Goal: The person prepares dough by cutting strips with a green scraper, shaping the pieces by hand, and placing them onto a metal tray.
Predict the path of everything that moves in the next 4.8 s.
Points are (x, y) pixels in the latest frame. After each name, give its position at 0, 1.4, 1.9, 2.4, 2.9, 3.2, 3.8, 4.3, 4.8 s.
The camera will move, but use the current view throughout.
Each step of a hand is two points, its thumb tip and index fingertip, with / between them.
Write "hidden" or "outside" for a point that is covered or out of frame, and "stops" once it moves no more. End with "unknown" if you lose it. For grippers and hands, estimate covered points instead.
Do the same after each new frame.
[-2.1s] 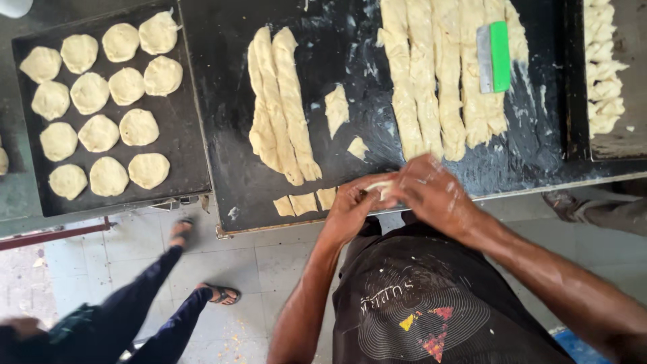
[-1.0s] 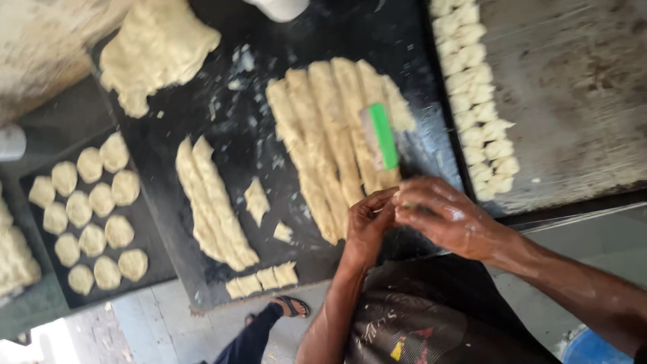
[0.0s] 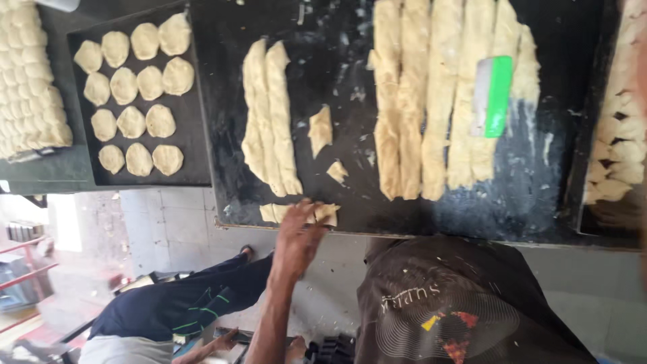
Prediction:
small dough piece: (327, 214) (347, 205) (360, 219) (424, 179) outside outside stops
small dough piece: (305, 217) (305, 217) (305, 217) (305, 217) (305, 217) (290, 225) (287, 204) (323, 208) (332, 195)
small dough scrap: (338, 172) (376, 194) hidden hidden hidden hidden hidden hidden hidden
left hand: (320, 226)/(326, 214) (341, 220)/(348, 203) (353, 202)/(354, 189) (415, 186)/(427, 179) (447, 142)/(460, 129) (312, 201)/(311, 190) (278, 203)/(289, 191) (318, 224)/(317, 200) (327, 204)/(329, 187)
right hand: (502, 90)/(518, 54) (351, 223)/(348, 195) (371, 254)/(366, 247) (443, 212)/(427, 194) outside (645, 61)/outside (449, 132)/(447, 123) (419, 110)/(413, 93) (372, 185)/(367, 181)

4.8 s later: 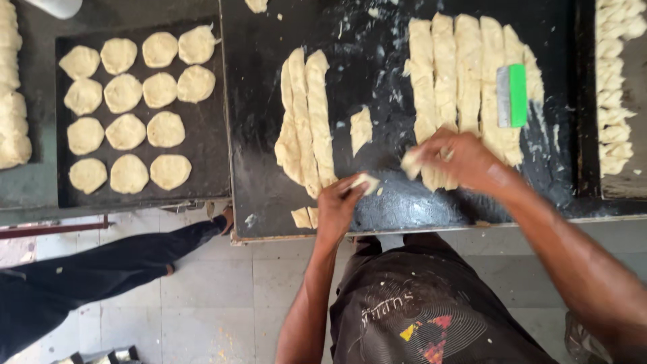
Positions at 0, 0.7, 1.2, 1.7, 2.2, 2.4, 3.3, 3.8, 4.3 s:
small dough piece: (365, 183) (392, 194) (416, 182) (499, 164) outside (622, 37) hidden hidden hidden
small dough piece: (314, 216) (314, 216) (314, 216) (314, 216) (314, 216) (311, 192) (324, 185) (366, 191) (383, 197)
left hand: (367, 187)/(365, 172) (387, 201)/(397, 184) (411, 185)/(403, 174) (491, 165)/(498, 156) (460, 127)/(463, 120) (350, 173)/(348, 161) (326, 185)/(314, 167) (363, 188)/(362, 172) (379, 192)/(389, 175)
right hand: (419, 162)/(411, 160) (403, 199)/(406, 185) (487, 237)/(482, 235) (520, 178)/(520, 158) outside (608, 68)/outside (344, 142)/(340, 128) (387, 197)/(387, 177) (390, 207)/(386, 187)

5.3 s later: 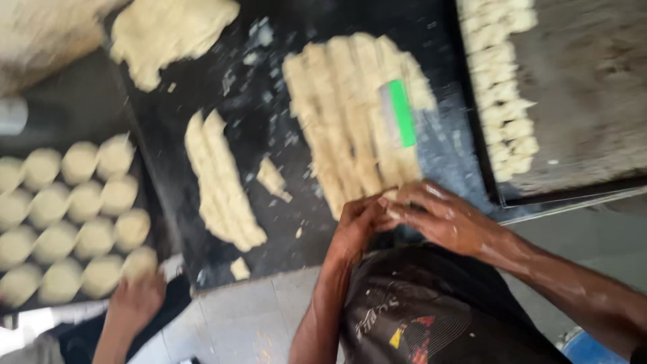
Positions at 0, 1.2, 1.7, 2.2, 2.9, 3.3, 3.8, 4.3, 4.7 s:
small dough piece: (240, 269) (245, 271) (283, 263) (312, 251) (354, 241) (408, 206) (577, 64) hidden hidden
left hand: (383, 206)/(392, 193) (250, 268)/(239, 266) (277, 265)/(284, 249) (314, 266)/(308, 231) (353, 252)/(351, 231) (404, 215)/(415, 200) (361, 184)/(363, 167) (270, 247)/(269, 235) (246, 257)/(249, 244)
right hand: (404, 226)/(385, 206) (331, 182)/(325, 170) (315, 210)/(298, 201) (308, 254)/(303, 236) (358, 245)/(355, 236) (416, 223)/(413, 202) (577, 94)/(615, 44) (455, 95)/(449, 61) (232, 139)/(243, 120)

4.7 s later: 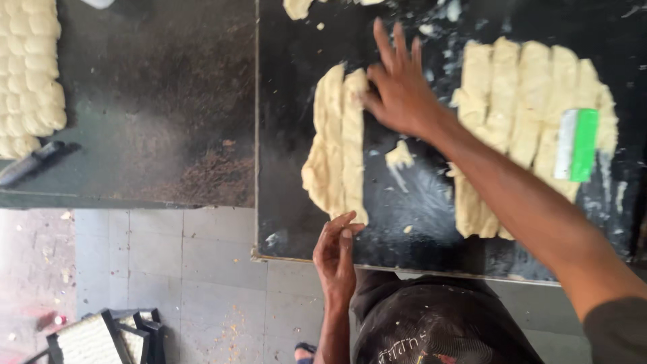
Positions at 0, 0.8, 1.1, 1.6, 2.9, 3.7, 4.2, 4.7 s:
green dough scraper: (577, 145) (577, 145) (577, 145) (577, 145) (577, 145) (379, 205) (328, 221) (393, 223)
long dough strip: (354, 147) (403, 247) (455, 245) (453, 235) (420, 257) (435, 247) (423, 252) (457, 264)
left hand: (347, 230)/(352, 217) (349, 226)/(373, 200) (405, 261)/(387, 215) (489, 248)/(483, 224) (303, 263)/(306, 235) (325, 255)/(323, 226) (316, 255)/(310, 235) (287, 250)/(297, 235)
right hand: (360, 96)/(376, 80) (447, 294)/(432, 250) (573, 282)/(551, 249) (537, 263)/(548, 225) (289, 303)/(309, 248) (383, 196)/(390, 175) (326, 225)/(327, 207) (391, 225)/(402, 210)

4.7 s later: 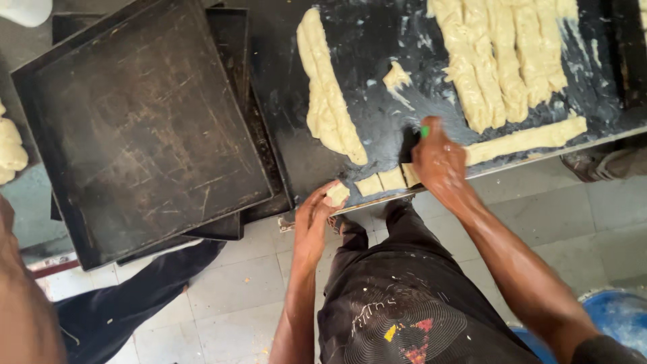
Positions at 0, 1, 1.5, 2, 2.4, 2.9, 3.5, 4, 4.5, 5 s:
green dough scraper: (424, 136) (511, 106) (577, 97) (506, 29) stops
small dough piece: (338, 193) (383, 181) (390, 182) (443, 144) (475, 144) (452, 160) (432, 125) (539, 114) outside hidden
small dough piece: hidden hidden hidden (567, 117) (567, 117) (567, 117) (567, 117) (567, 117) (567, 117) (526, 126)
left hand: (330, 201)/(336, 183) (387, 186)/(382, 167) (395, 190)/(388, 172) (446, 148)/(438, 138) (463, 145)/(458, 131) (442, 159)/(453, 142) (420, 145)/(414, 136) (520, 119)/(527, 112) (531, 69)/(541, 55) (498, 144)/(503, 131)
right hand: (419, 144)/(429, 121) (510, 109)/(530, 86) (560, 101)/(583, 77) (567, 58)/(563, 37) (509, 148)/(504, 135) (457, 173)/(459, 150) (523, 193)/(505, 192) (558, 121)/(561, 99) outside (513, 148)/(519, 137)

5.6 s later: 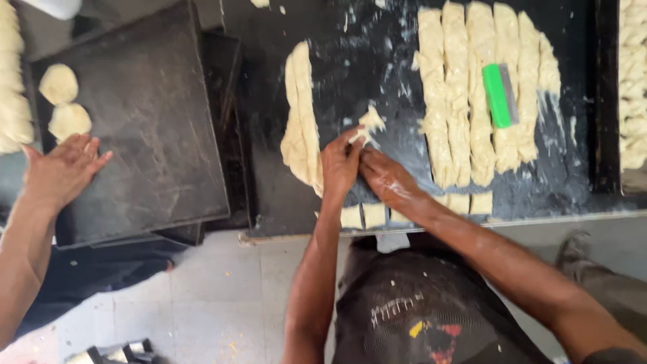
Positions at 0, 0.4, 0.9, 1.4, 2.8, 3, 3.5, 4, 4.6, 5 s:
small dough piece: (362, 134) (406, 178) (468, 178) (572, 169) hidden hidden hidden hidden hidden hidden
small dough piece: hidden hidden hidden hidden (376, 117) (396, 130) (402, 177) (416, 181) (480, 171) outside
left hand: (361, 134)/(360, 123) (400, 179)/(406, 157) (446, 189)/(461, 176) (545, 176)/(549, 168) (385, 131)/(375, 109) (397, 136)/(393, 121) (403, 181)/(408, 162) (420, 191)/(419, 169) (468, 178)/(469, 174) (548, 166)/(569, 158)
right hand: (370, 172)/(361, 161) (412, 178)/(409, 155) (474, 191)/(478, 172) (581, 195)/(586, 171) (398, 162)/(391, 152) (411, 170)/(395, 158) (411, 180)/(406, 167) (429, 183)/(424, 173) (494, 194)/(487, 171) outside

